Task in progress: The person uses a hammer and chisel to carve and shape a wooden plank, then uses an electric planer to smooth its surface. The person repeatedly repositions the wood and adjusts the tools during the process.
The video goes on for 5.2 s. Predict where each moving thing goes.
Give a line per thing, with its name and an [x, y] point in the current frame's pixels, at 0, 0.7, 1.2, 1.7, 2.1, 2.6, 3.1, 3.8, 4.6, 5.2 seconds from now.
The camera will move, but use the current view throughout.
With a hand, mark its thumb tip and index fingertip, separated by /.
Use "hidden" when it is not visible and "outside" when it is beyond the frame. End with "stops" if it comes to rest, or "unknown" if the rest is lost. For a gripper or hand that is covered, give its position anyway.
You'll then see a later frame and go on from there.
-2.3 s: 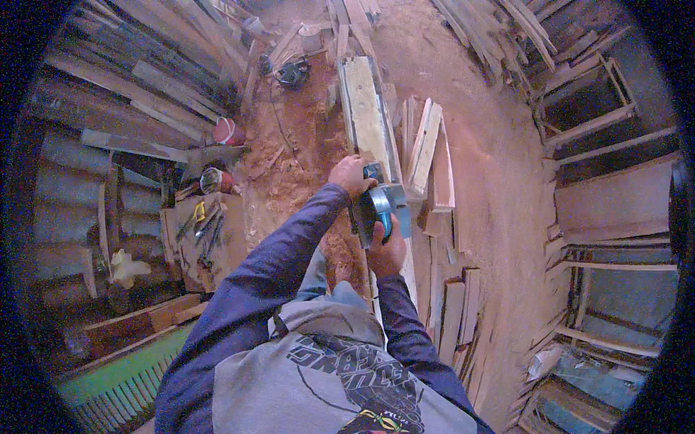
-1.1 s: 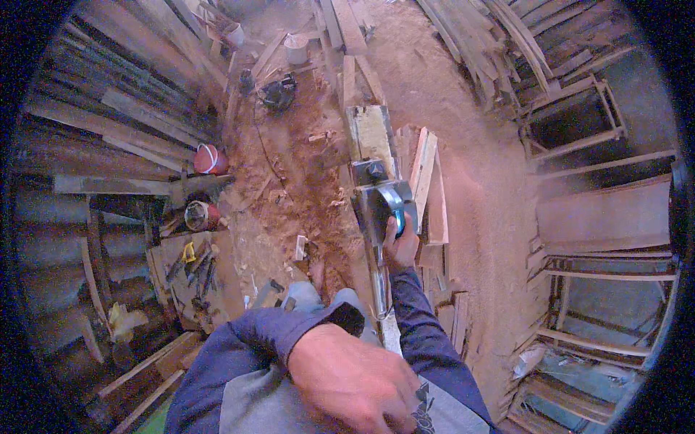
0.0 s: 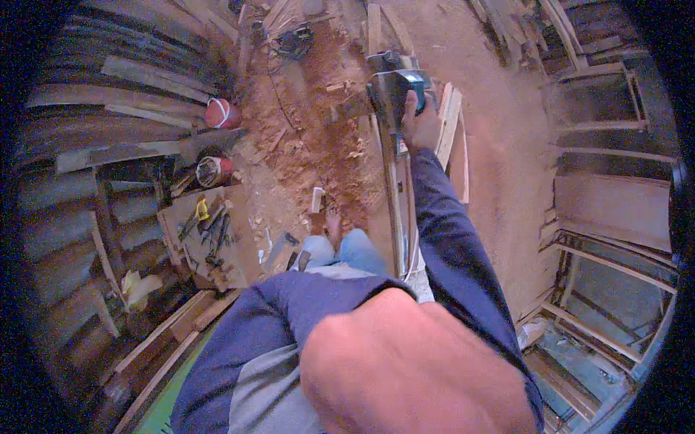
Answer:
blue electric planer: [395, 89] [381, 42] [408, 157] [435, 288] [433, 280] [435, 272] [438, 251] [443, 209] [465, 193] [432, 346]
left hand: outside [313, 248]/[313, 231] unknown
right hand: [408, 92]/[425, 93] [397, 36]/[404, 39] [431, 169]/[437, 156] [441, 307]/[450, 294] [443, 297]/[452, 282] [443, 289]/[450, 276] [455, 266]/[462, 247] [463, 222]/[469, 207] [486, 208]/[487, 195] [437, 371]/[438, 360]

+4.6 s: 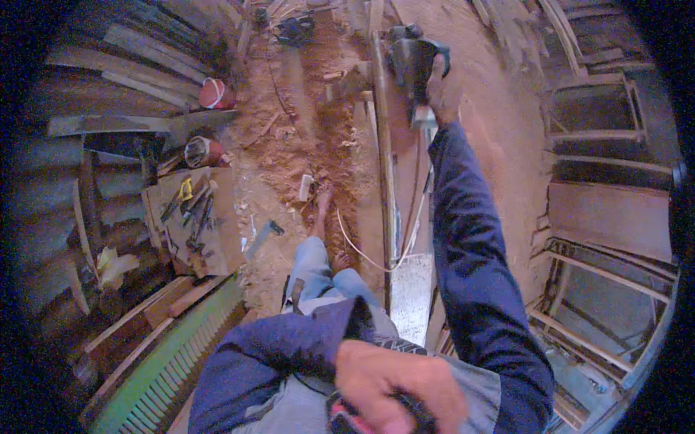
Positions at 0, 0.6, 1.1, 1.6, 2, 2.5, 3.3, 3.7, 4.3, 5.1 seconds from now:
blue electric planer: [414, 60] [432, 281] [432, 181] [409, 56] [394, 14] [403, 47] [418, 209] [392, 64] [388, 27] [403, 225]
white power cord: [369, 260] [369, 260] [370, 293] [357, 260] [347, 214] [325, 200] [328, 274] [328, 222] [329, 161] [325, 269]
left hand: outside [332, 248]/[339, 247] [382, 303]/[388, 289] [355, 288]/[359, 267] [339, 256]/[333, 243] [288, 234]/[293, 229] [283, 264]/[290, 258] [283, 250]/[287, 240] [280, 223]/[283, 210] [280, 258]/[286, 254]
right hand: [437, 62]/[441, 66] [444, 315]/[444, 305] [450, 197]/[452, 194] [431, 53]/[439, 62] [412, 2]/[420, 13] [423, 40]/[428, 48] [437, 234]/[440, 230] [415, 58]/[421, 61] outside/[407, 4] [414, 261]/[417, 256]

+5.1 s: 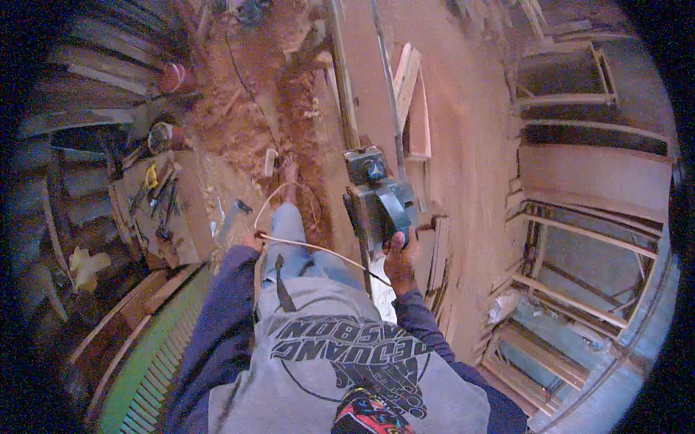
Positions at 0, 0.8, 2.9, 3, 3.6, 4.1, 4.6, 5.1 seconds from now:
blue electric planer: [380, 201] outside [405, 180] [405, 193] [401, 231] [411, 248] [408, 244] [398, 222]
white power cord: [304, 245] [297, 143] [300, 246] [299, 247] [337, 266] [366, 347] stops
left hand: [258, 240]/[263, 234] [262, 198]/[267, 188] [251, 236]/[255, 230] [254, 240]/[259, 232] [304, 248]/[303, 223] [417, 247]/[420, 235] [419, 244]/[398, 213] [417, 247]/[398, 236]
right hand: [394, 233]/[394, 227] outside [419, 176]/[419, 172] [421, 214]/[418, 212] [415, 243]/[402, 242] [414, 289]/[416, 285] [383, 357]/[391, 355] [406, 331]/[411, 332]

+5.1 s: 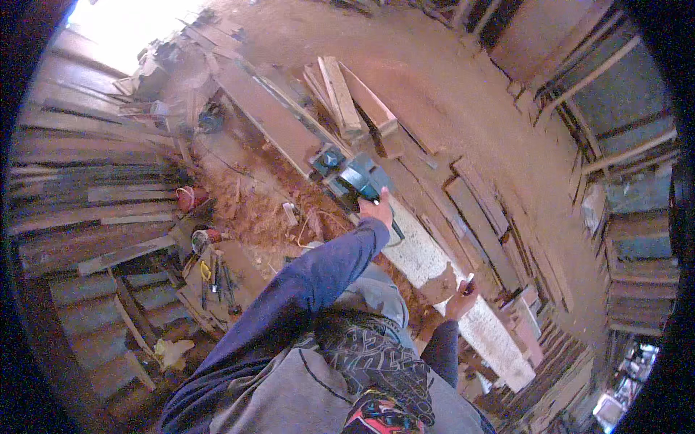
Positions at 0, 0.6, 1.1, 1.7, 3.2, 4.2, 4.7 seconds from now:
blue electric planer: [354, 179] [366, 222] [350, 235] [351, 235] [349, 241] [350, 239] [345, 246]
small white wax piece: [470, 279] [446, 236] [377, 245] [351, 260] [362, 229] [337, 264] [360, 201]
left hand: [385, 186]/[369, 191] [333, 202]/[345, 206] [318, 244]/[330, 245] [332, 255]/[329, 252] [325, 258]/[329, 255] [326, 256]/[326, 251] [321, 261]/[320, 254]
right hand: [465, 282]/[472, 280] [441, 240]/[444, 236] [379, 254]/[377, 241] [361, 258]/[354, 249] [363, 234]/[362, 227] [355, 266]/[351, 260] [365, 203]/[366, 201]

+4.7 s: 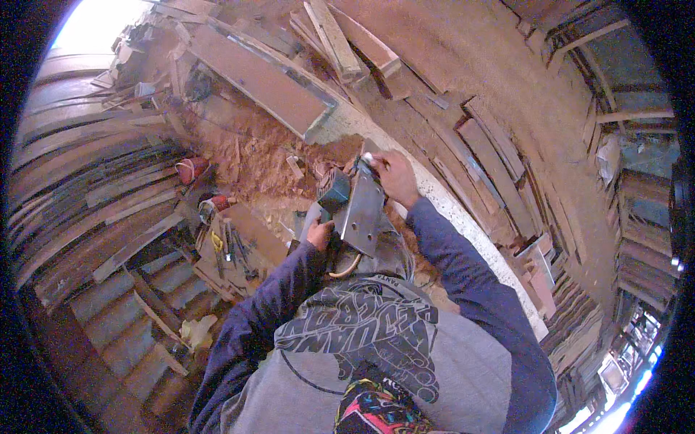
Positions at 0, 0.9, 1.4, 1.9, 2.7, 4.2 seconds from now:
blue electric planer: [355, 203] [356, 200] [359, 197] [399, 184] [406, 168] [449, 194]
small white wax piece: [367, 157] [375, 140] [381, 149] hidden hidden hidden
left hand: [330, 223]/[329, 214] [335, 221]/[327, 213] [336, 218]/[329, 211] [408, 180]/[403, 173] [422, 205]/[418, 198] [308, 109]/[301, 59]
right hand: [373, 159]/[374, 156] [375, 146]/[380, 145] [375, 152]/[381, 151] [490, 248]/[494, 258] [495, 262]/[504, 268] [468, 216]/[466, 211]

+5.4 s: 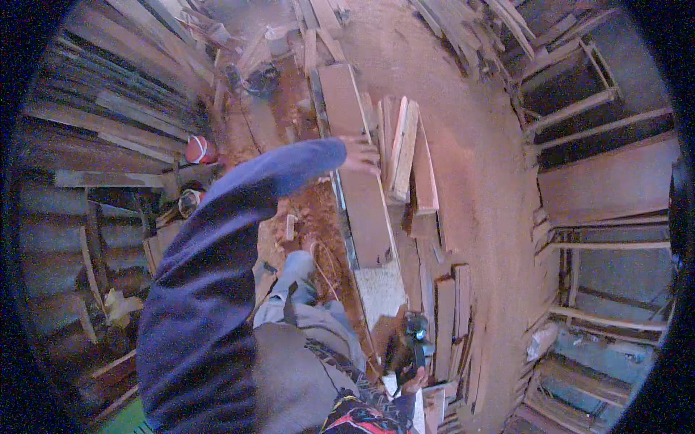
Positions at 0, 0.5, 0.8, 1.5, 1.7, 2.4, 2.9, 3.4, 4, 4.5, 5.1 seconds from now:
blue electric planer: [412, 347] [415, 327] [403, 296] [393, 259] [395, 236] [380, 175] [361, 107] [350, 65] [410, 287] [406, 245] [394, 192]
left hand: [359, 165]/[378, 172] [336, 238]/[334, 219] [348, 251]/[339, 237] [354, 249]/[348, 240] [357, 248]/[349, 239] [354, 248]/[346, 236] [357, 264]/[349, 256] [358, 266]/[351, 263] [405, 257]/[401, 239] [397, 222]/[383, 204] [376, 167]/[369, 158]
right hand: [417, 371]/[417, 364] [411, 341]/[415, 341] [399, 317]/[411, 308] [416, 269]/[413, 254] [419, 243]/[410, 232] [395, 184]/[403, 178] [380, 104]/[387, 107] [362, 55]/[370, 57] [419, 315]/[420, 306] [411, 265]/[416, 259] [403, 213]/[413, 212]

